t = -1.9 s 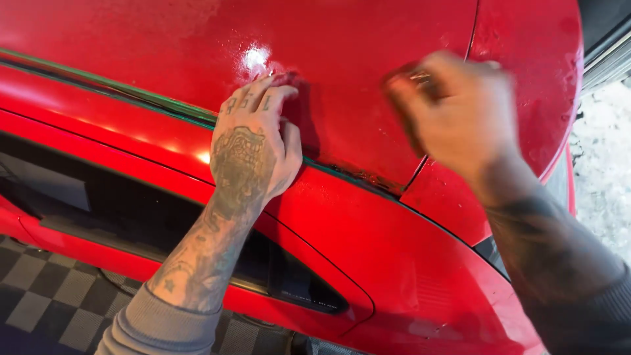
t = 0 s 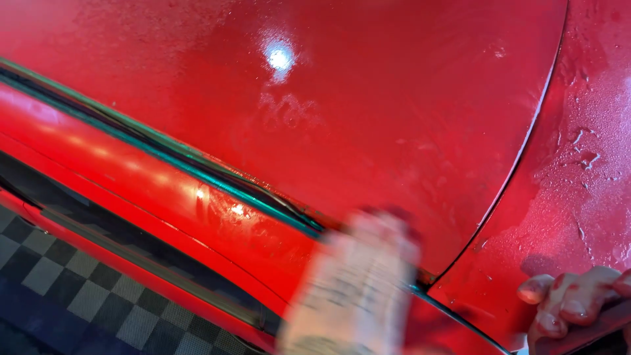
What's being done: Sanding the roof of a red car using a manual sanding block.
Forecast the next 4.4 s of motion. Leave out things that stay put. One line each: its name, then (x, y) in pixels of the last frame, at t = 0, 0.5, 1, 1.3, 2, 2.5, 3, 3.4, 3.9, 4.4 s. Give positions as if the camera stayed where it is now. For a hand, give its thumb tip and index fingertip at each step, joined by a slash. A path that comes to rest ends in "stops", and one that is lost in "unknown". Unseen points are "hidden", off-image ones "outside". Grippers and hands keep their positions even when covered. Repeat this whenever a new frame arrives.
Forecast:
dark sandpaper-wrapped sanding block: hidden hidden hidden outside (435, 286) (420, 295) (411, 288) (381, 247) (377, 278) (395, 276)

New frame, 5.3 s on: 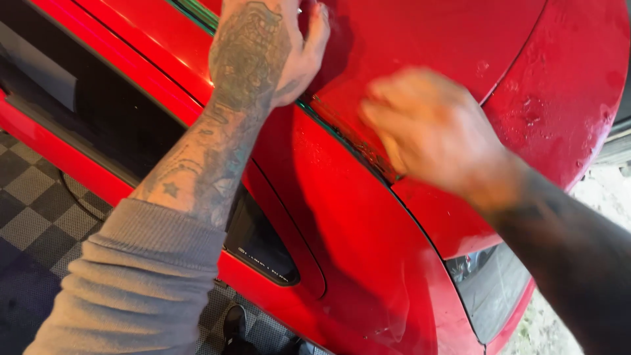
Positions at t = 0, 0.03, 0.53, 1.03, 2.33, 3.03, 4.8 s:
left hand: (308, 16)/outside (308, 19)/(296, 2) (316, 6)/outside (310, 12)/(293, 1) outside outside (298, 90)/(282, 81)
right hand: (385, 120)/(371, 111) (384, 117)/(371, 107) (377, 125)/(371, 118) (381, 119)/(362, 108) (397, 136)/(384, 125) (447, 141)/(431, 136) unknown

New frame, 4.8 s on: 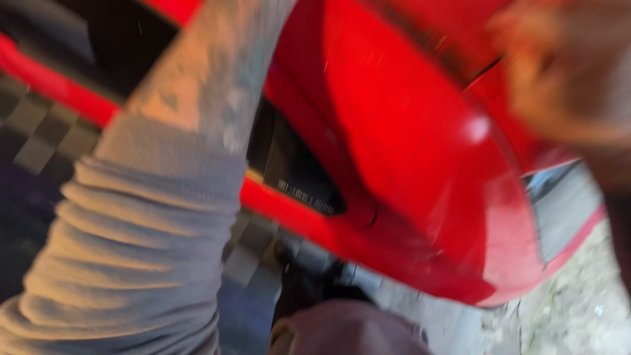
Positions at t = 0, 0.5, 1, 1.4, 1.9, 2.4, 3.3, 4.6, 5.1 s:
dark sandpaper-wrapped sanding block: hidden hidden hidden (451, 23) outside (403, 18) (417, 20) outside hidden
left hand: (280, 19)/(263, 12) (255, 118)/(243, 122) (332, 50)/(306, 70) outside outside outside outside outside (553, 230)/(537, 99)

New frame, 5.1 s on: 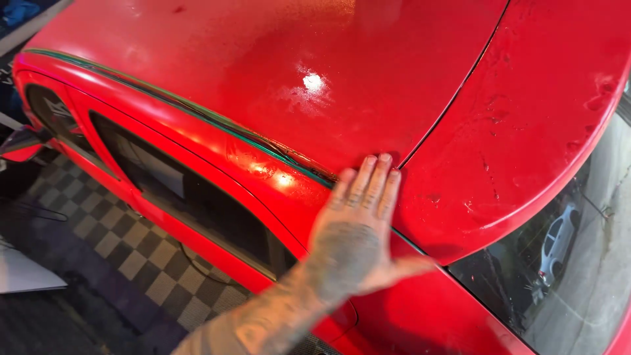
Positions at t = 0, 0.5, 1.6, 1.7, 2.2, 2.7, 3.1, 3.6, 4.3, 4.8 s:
dark sandpaper-wrapped sanding block: hidden hidden (277, 231) (274, 220) (280, 115) (270, 123) (278, 100) (303, 82) (269, 76) (266, 81)
left hand: (429, 268)/(380, 167) (373, 286)/(375, 230) (253, 217)/(265, 198) (253, 210)/(266, 191) (274, 142)/(273, 120) (249, 103)/(258, 96) (260, 96)/(276, 73) (297, 93)/(315, 73) (267, 72)/(278, 49) (264, 95)/(265, 82)

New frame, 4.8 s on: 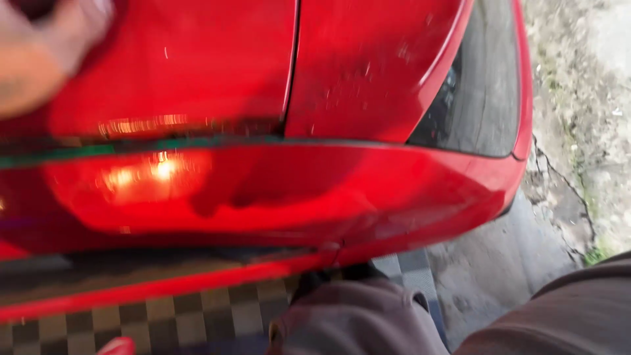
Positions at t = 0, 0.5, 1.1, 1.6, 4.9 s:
dark sandpaper-wrapped sanding block: outside (89, 1) outside (232, 20) (303, 81)
left hand: (99, 28)/(87, 1) (113, 23)/outside outside (229, 57)/(246, 20) (340, 158)/(311, 44)

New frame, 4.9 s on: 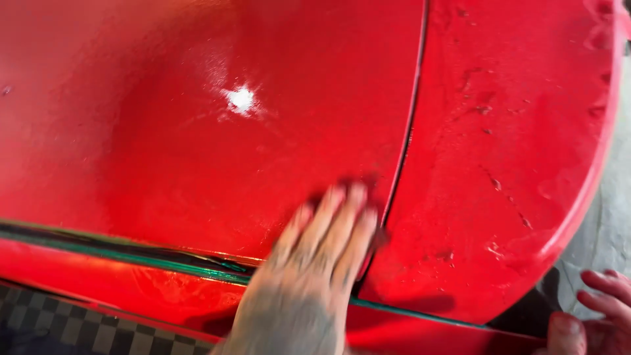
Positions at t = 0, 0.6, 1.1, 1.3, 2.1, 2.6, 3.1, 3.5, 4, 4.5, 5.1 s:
dark sandpaper-wrapped sanding block: (355, 225) (395, 119) (399, 158) (374, 185) (364, 214) (393, 153) (409, 160) (416, 153) (389, 226) (386, 191) (427, 149)
left hand: (387, 308)/(365, 196) (452, 243)/(393, 95) (444, 284)/(412, 133) (424, 325)/(381, 165) (386, 304)/(376, 197) (441, 282)/(395, 138) (469, 311)/(406, 145) (483, 308)/(417, 141) outside/(388, 202) (462, 297)/(396, 147) (509, 308)/(430, 131)
right hand: (565, 311)/(578, 294) (584, 296)/(593, 278) (573, 300)/(584, 284) (573, 307)/(589, 293) (575, 308)/(595, 298) (591, 313)/(613, 302) (601, 308)/(626, 295) (607, 322)/outside (604, 335)/(629, 322) (595, 323)/(618, 309) (601, 329)/outside

